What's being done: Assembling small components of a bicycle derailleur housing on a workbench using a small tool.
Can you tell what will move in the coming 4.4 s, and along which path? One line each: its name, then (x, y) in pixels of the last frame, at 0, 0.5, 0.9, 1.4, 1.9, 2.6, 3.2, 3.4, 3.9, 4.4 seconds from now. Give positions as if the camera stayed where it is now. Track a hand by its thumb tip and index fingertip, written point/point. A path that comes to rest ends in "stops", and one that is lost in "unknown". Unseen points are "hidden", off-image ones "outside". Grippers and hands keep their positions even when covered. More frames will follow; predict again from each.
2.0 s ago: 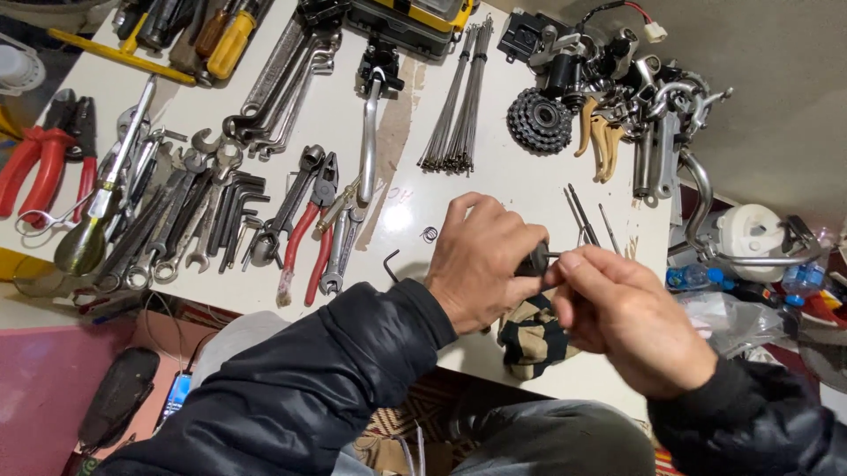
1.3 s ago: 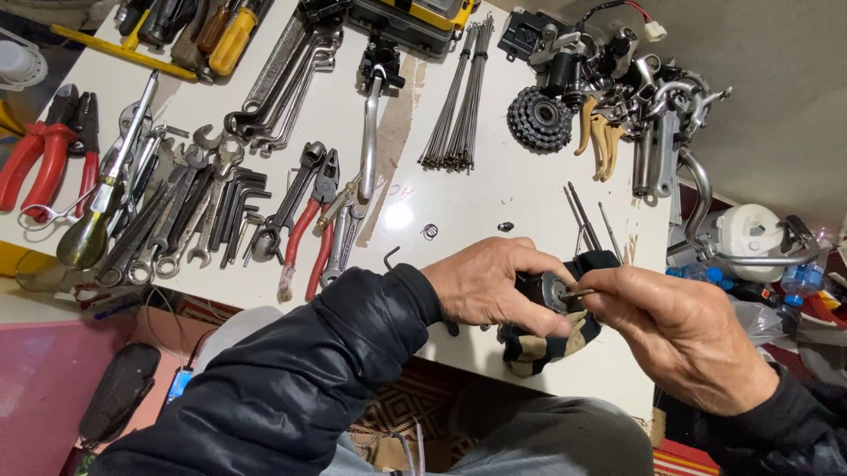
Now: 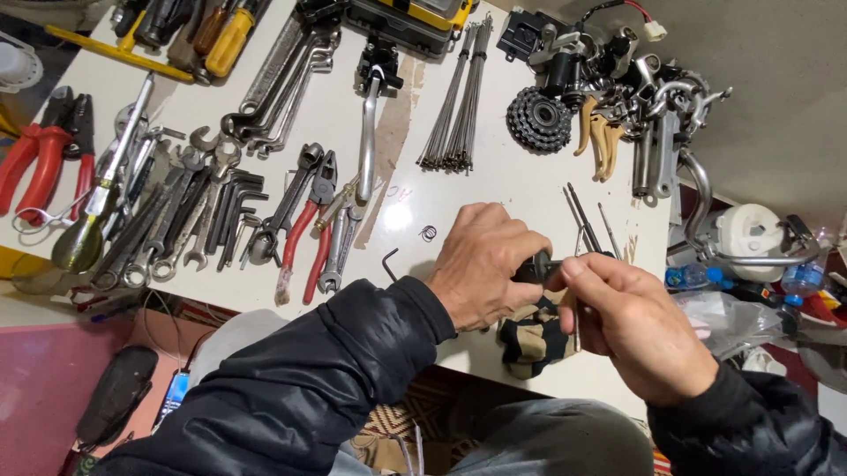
black derailleur housing: (536, 268) (539, 282) (540, 301) (534, 281) (536, 269) (544, 313) (544, 320) (539, 321) (536, 310) (536, 280)
silver hex key: (574, 297) (576, 279) (574, 302) (551, 318) (601, 256) (576, 307) (572, 318) (570, 322) (562, 314) (556, 310)
left hand: (544, 284)/(534, 263) (558, 317)/(559, 288) (555, 338)/(568, 309) (521, 280)/(524, 256) (554, 295)/(552, 269) (558, 354)/(559, 337) (553, 361)/(548, 344) (551, 362)/(544, 346) (548, 344)/(543, 323) (516, 261)/(519, 263)
right hand: (564, 261)/(547, 294) (586, 292)/(569, 290) (583, 311)/(573, 298) (551, 267)/(538, 297) (599, 265)/(593, 294) (591, 318)/(571, 299) (590, 329)/(568, 313) (589, 325)/(572, 310) (575, 314)/(600, 327) (553, 262)/(541, 290)

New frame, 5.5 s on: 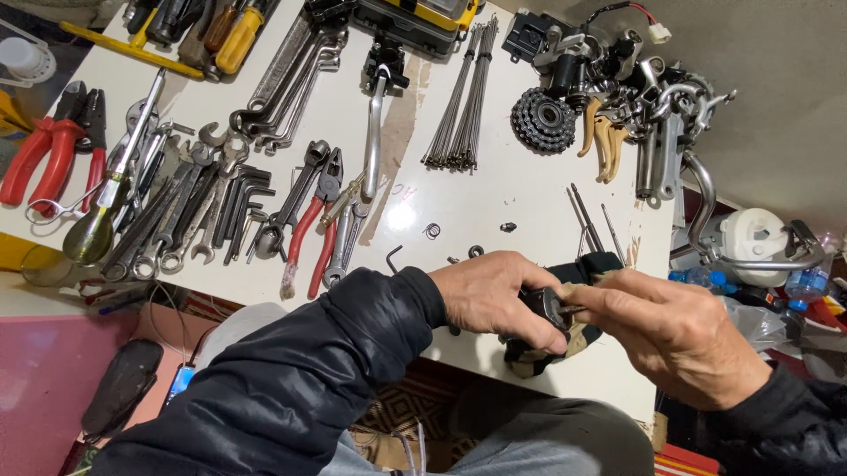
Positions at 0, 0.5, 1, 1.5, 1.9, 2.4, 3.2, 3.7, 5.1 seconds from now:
black derailleur housing: (547, 308) (544, 285) (535, 267) (546, 284) (545, 319) (544, 322) (543, 307) (540, 279) (543, 314)
silver hex key: (573, 309) (585, 279) (597, 252) (581, 285) (573, 310) (571, 323) (569, 310) hidden (572, 317)
left hand: (560, 347)/(555, 337) (540, 301)/(524, 274) (549, 285)/(532, 259) (565, 321)/(563, 311) (554, 361)/(557, 348) (554, 365)/(544, 347) (555, 341)/(546, 321) (538, 291)/(525, 269) (557, 356)/(554, 338)
right hand: (591, 319)/(565, 289) (557, 277)/(563, 322) (601, 252)/(595, 275) (596, 297)/(579, 280) (591, 316)/(569, 296) (588, 324)/(569, 312) (587, 311)/(583, 311) (557, 275)/(551, 306) (586, 311)/(575, 306)

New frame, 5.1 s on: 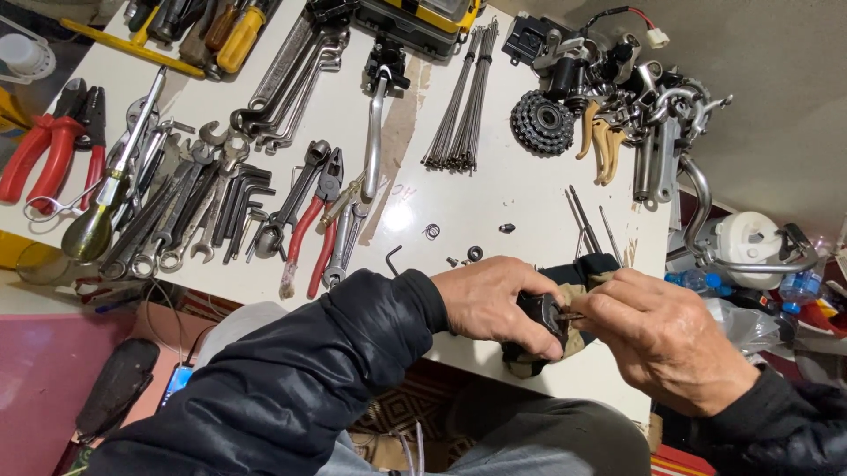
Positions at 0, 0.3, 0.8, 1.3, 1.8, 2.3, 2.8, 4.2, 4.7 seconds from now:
black derailleur housing: (543, 313) (539, 293) (537, 270) (544, 288) (541, 314) (538, 296) (536, 273) (537, 320) (543, 309)
silver hex key: (572, 316) (557, 291) (586, 268) (576, 286) (566, 315) (558, 302) hidden (564, 324) (571, 310)
left hand: (556, 355)/(553, 337) (542, 308)/(530, 290) (553, 290)/(544, 269) (561, 328)/(563, 313) (552, 357)/(559, 338) (552, 328)/(551, 301) (538, 289)/(523, 263) (548, 364)/(552, 351) (555, 350)/(563, 331)
right hand: (585, 310)/(574, 306) (568, 299)/(573, 330) (589, 269)/(573, 301) (587, 303)/(578, 283) (587, 312)/(560, 295) (571, 307)/(581, 321) (564, 272)/(557, 295) (584, 331)/(560, 307) (580, 318)/(571, 304)

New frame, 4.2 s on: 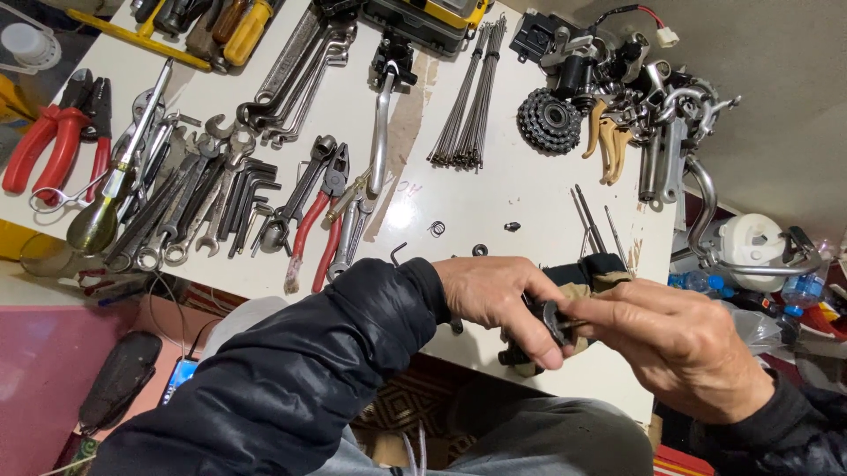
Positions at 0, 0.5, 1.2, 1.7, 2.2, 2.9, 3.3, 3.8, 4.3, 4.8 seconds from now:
black derailleur housing: (545, 320) (551, 309) (536, 260) (550, 279) (544, 307) (540, 286) (542, 278) (540, 262) (546, 295) (545, 286)
silver hex key: (572, 324) (579, 310) (585, 258) (580, 277) (567, 307) (557, 284) (561, 273) (582, 268) (572, 297) (569, 285)
left hand: (556, 364)/(560, 352) (563, 350)/(570, 331) (554, 275)/(535, 260) (565, 319)/(565, 307) (552, 349)/(566, 332) (540, 301)/(525, 282) (537, 298)/(530, 271) (558, 289)/(557, 263) (563, 336)/(561, 315) (562, 319)/(562, 292)
right hand: (592, 332)/(569, 308) (588, 318)/(579, 305) (585, 256)/(574, 278) (592, 292)/(588, 273) (592, 312)/(567, 296) (565, 286)/(571, 303) (569, 287)/(567, 295) (592, 279)/(588, 270) (582, 305)/(573, 289) (579, 294)/(577, 286)

